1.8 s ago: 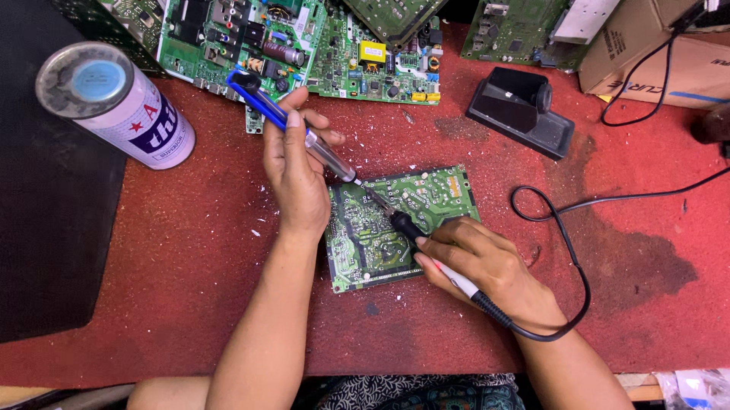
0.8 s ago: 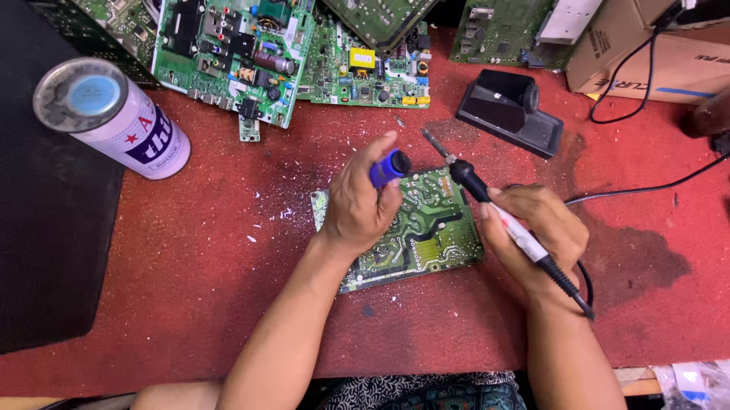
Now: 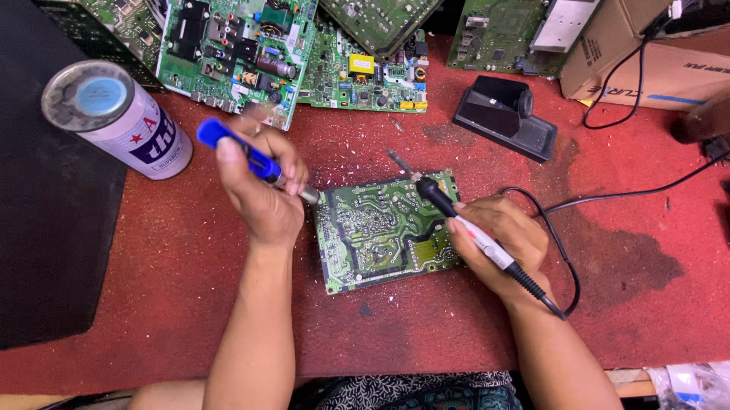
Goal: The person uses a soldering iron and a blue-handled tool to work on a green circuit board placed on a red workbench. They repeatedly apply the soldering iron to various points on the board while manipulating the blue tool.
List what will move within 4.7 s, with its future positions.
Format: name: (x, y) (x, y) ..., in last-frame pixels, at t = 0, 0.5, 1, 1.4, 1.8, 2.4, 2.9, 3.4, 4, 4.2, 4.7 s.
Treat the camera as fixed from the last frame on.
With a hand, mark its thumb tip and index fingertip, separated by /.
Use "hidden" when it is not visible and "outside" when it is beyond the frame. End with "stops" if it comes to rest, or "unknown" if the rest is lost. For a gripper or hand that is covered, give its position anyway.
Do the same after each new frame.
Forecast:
blue and silver desoldering pump: (262, 166) (258, 153) (263, 150) (273, 146) (280, 146) (295, 148) (372, 162) (226, 165) (258, 154) (269, 150) (271, 146)
white and black soldering iron: (468, 227) (437, 246) (432, 251) (426, 259) (427, 262) (444, 258) (488, 219) (466, 213) (462, 199) stops
left hand: (224, 143)/(267, 123) (229, 124)/(222, 105) (229, 132)/(237, 109) (246, 137)/(269, 112) (265, 135)/(274, 113) (286, 138)/(296, 112) (384, 167)/(371, 120) (169, 158)/(249, 169) (245, 138)/(242, 109) (264, 136)/(273, 118) (288, 132)/(276, 113)
right hand: (450, 221)/(455, 212) (415, 239)/(421, 237) (411, 244)/(414, 239) (406, 251)/(411, 247) (407, 254)/(411, 250) (424, 254)/(429, 252) (466, 212)/(477, 205) (446, 209)/(445, 204) (450, 189)/(444, 189) stops

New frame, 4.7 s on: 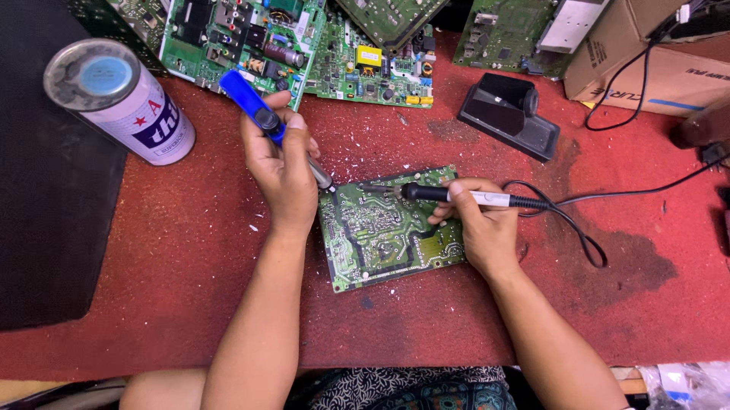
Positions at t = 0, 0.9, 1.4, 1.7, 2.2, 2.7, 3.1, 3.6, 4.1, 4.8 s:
white and black soldering iron: (463, 196) (462, 196) (471, 196) (471, 197) (469, 198) (470, 194) (479, 192) (474, 183) (479, 184) (474, 176)
left hand: (297, 120)/(285, 100) (296, 113)/(284, 92) (293, 114)/(282, 97) (294, 114)/(282, 99) (291, 113)/(282, 97) (291, 114)/(283, 94) (295, 116)/(284, 94) (301, 118)/(276, 87) (297, 120)/(277, 92) (301, 119)/(284, 92)
right hand: (453, 183)/(445, 185) (451, 182)/(444, 184) (461, 182)/(453, 183) (462, 181)/(453, 184) (461, 181)/(452, 186) (462, 177)/(453, 182) (470, 174)/(461, 182) (465, 167)/(456, 175) (469, 168)/(459, 178) (466, 159)/(455, 167)

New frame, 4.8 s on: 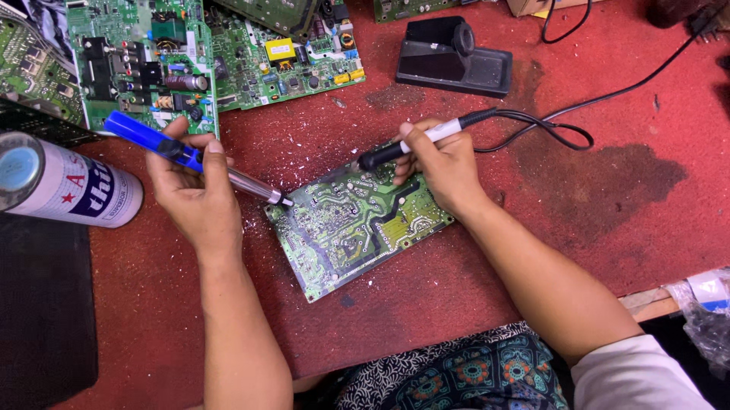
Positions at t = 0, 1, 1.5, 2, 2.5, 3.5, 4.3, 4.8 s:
white and black soldering iron: (417, 141) (424, 141) (413, 153) (419, 151) (447, 133) (455, 130) (459, 282) (461, 280)
right hand: (402, 127)/(396, 139) (405, 130)/(401, 136) (393, 143)/(391, 149) (391, 142)/(395, 150) (431, 119)/(429, 132) (439, 117)/(438, 131) (455, 285)/(449, 264) (446, 271)/(439, 265)

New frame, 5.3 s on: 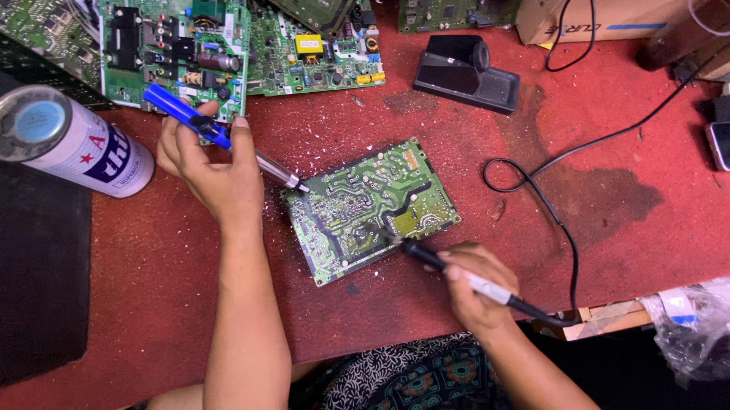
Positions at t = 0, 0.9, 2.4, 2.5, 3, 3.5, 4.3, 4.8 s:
blue and silver desoldering pump: (226, 138) (229, 181) (274, 237) stops
white and black soldering iron: (461, 274) (468, 265) (464, 264) (448, 268) (473, 260) (449, 275) (442, 276) (465, 268)
left hand: (240, 123)/(215, 114) (254, 176)/(235, 156) (296, 222)/(288, 213) stops
right hand: (447, 267)/(439, 260) (457, 258)/(449, 251) (450, 254)/(443, 251) (434, 261)/(432, 257) (465, 248)/(459, 249) (437, 272)/(433, 264) (429, 273)/(427, 265) (455, 259)/(452, 255)

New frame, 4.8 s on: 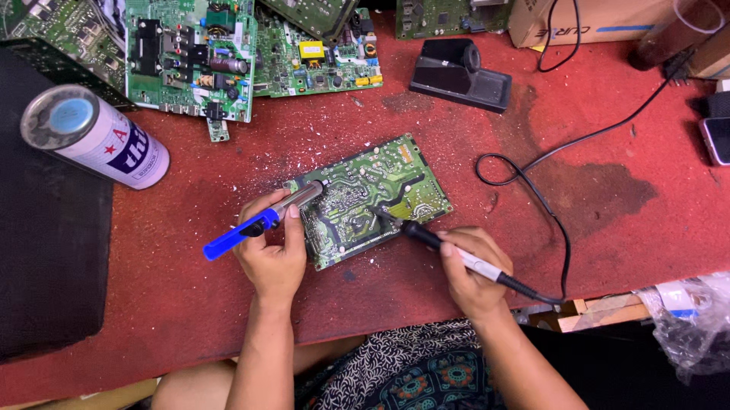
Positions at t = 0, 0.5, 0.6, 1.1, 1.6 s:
blue and silver desoldering pump: (268, 216) (266, 218) (264, 218) (211, 212) (238, 178)
left hand: (291, 205)/(283, 197) (290, 206)/(282, 198) (288, 209)/(276, 196) (216, 209)/(212, 189) (196, 174)/(243, 158)
right hand: (444, 242)/(441, 239) (425, 252)/(434, 245) (427, 252)/(433, 245) (429, 246)/(437, 241) (429, 246)/(436, 243)

